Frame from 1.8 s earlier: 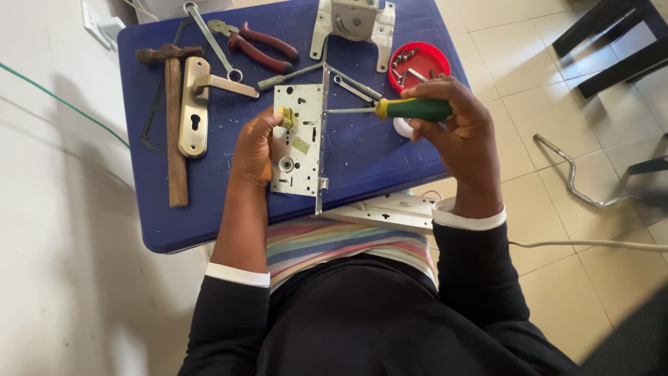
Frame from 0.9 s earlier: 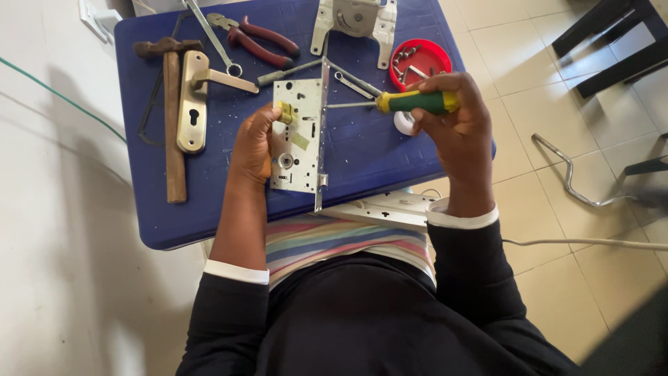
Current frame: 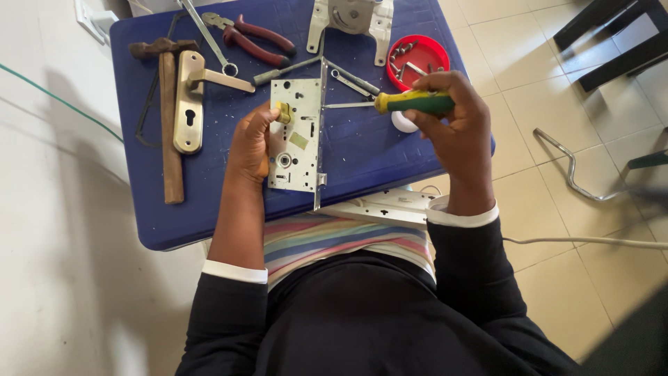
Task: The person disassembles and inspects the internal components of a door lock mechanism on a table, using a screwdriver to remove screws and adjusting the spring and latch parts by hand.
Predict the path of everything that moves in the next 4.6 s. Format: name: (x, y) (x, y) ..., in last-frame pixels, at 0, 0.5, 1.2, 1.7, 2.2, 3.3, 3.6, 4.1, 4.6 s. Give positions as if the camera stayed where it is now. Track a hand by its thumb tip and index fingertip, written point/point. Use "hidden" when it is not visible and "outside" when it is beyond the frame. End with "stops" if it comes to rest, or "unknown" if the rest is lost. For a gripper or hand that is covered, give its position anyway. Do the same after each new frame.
right hand: (404, 110)/(422, 84) (411, 102)/(425, 90) (418, 107)/(426, 84) (415, 107)/(422, 90) (410, 110)/(423, 90) (417, 110)/(423, 93) (413, 111)/(421, 93) stops

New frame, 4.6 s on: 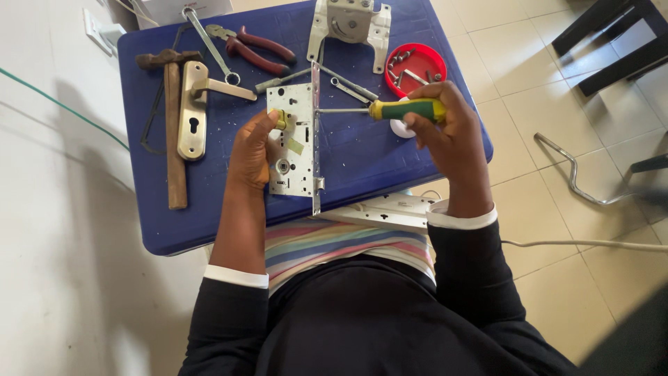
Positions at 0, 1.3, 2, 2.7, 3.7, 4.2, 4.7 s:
right hand: (406, 115)/(414, 100) (405, 103)/(421, 88) (404, 101)/(417, 99) (408, 103)/(417, 106) (411, 114)/(422, 96) stops

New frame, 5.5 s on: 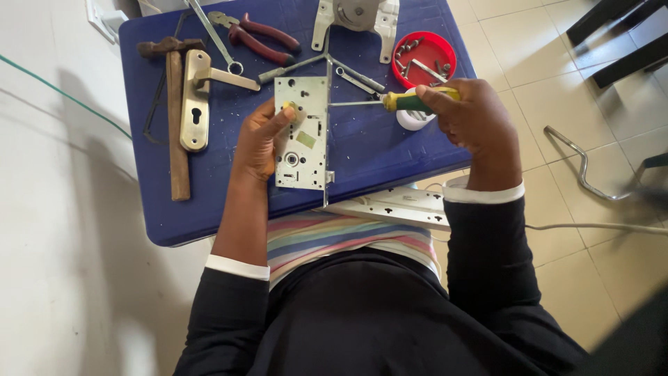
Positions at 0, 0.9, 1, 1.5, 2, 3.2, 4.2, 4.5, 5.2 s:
metal mortise lock body: (303, 133) (306, 133) (306, 132) (307, 134) (305, 138) (286, 126) (289, 121) (294, 120) (308, 108)
green and yellow screwdriver: (398, 101) (450, 61) (449, 56) (440, 55) (434, 57) stops
left hand: (291, 114)/(297, 98) (302, 113)/(302, 90) (302, 112)/(302, 89) (302, 114)/(303, 92) (298, 117)/(301, 94) (257, 103)/(274, 102) (276, 104)/(277, 84) (273, 105)/(281, 89) (281, 127)/(292, 118)
right hand: (421, 88)/(428, 110) (460, 76)/(474, 66) (456, 74)/(470, 61) (449, 74)/(463, 52) (442, 88)/(458, 60) (440, 93)/(449, 67) (321, 167)/(318, 127) (325, 165)/(321, 127) (327, 161)/(331, 118)

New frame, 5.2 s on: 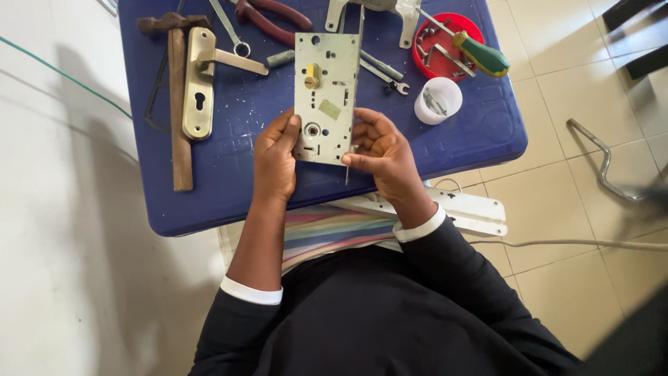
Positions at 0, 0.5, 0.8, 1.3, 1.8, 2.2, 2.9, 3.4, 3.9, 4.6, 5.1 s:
metal mortise lock body: (326, 98) (324, 104) (323, 101) (340, 106) (340, 104) (342, 107) (321, 120) (316, 121) (320, 127) (326, 129) (330, 127)
left hand: (295, 117)/(307, 106) (290, 117)/(307, 108) (288, 115)/(301, 100) (301, 113)/(312, 99) (303, 112)/(312, 98) (305, 115)/(311, 103) (301, 110)/(311, 94) (294, 107)/(310, 101) (302, 113)/(313, 96) (312, 120)/(316, 92) (313, 115)/(318, 91)
right hand: (343, 158)/(349, 110) (338, 189)/(340, 119) (349, 167)/(345, 119) (350, 153)/(355, 128) (348, 153)/(353, 126) (348, 159)/(352, 124) (349, 156)/(344, 128) (339, 104)/(341, 75) (341, 93)/(341, 85) (350, 100)/(354, 80) (479, 68)/(500, 35)

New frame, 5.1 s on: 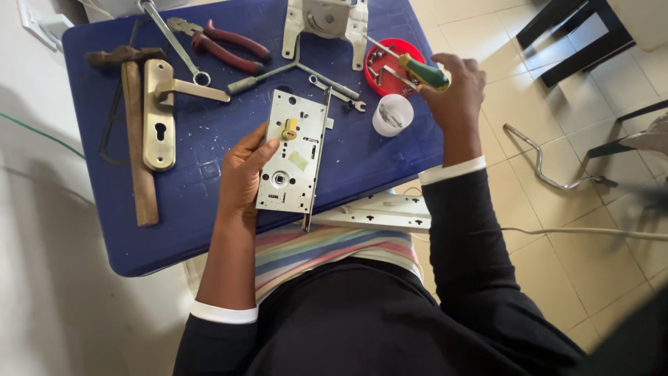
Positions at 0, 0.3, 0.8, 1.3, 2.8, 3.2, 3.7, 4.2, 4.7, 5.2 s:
green and yellow screwdriver: (411, 65) (416, 61) (389, 101) (376, 109) (365, 103) (356, 97) (361, 102) (368, 103) (364, 105) (359, 107)
left hand: (276, 143)/(279, 120) (275, 142)/(278, 119) (270, 130)/(278, 115) (273, 130)/(278, 116) (278, 135)/(283, 118) (280, 137)/(285, 120) (283, 150)/(284, 120) (293, 155)/(291, 120) (286, 150)/(290, 120) (286, 151)/(290, 120)
right hand: (423, 88)/(436, 59) (429, 78)/(438, 56) (414, 107)/(417, 84) (402, 112)/(402, 92) (377, 105)/(384, 81) (371, 66)/(376, 46) (374, 96)/(374, 73) (374, 80)/(384, 64) (374, 95)/(375, 75) (372, 75)/(370, 62)

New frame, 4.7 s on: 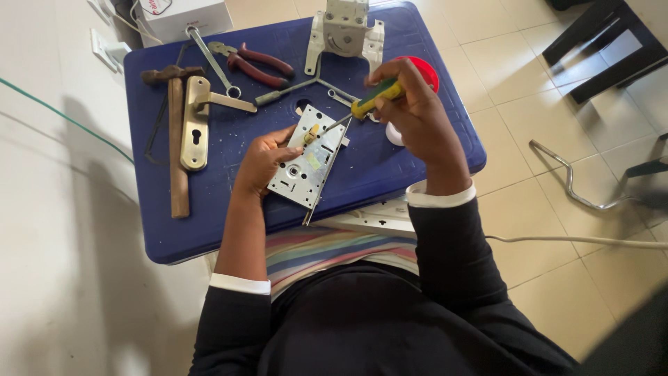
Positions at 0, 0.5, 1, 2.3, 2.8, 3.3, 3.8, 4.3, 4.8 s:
green and yellow screwdriver: (364, 106) (361, 108) (356, 106) (356, 110) (359, 107) (357, 105) (352, 99) (354, 105) (353, 107)
right hand: (375, 99)/(376, 81) (373, 82)/(372, 71) (390, 101)/(380, 81) (372, 104)/(374, 74) (370, 104)/(370, 74) (369, 97)/(373, 72) (372, 105)/(362, 64) (371, 104)/(363, 69) (357, 106)/(366, 81)

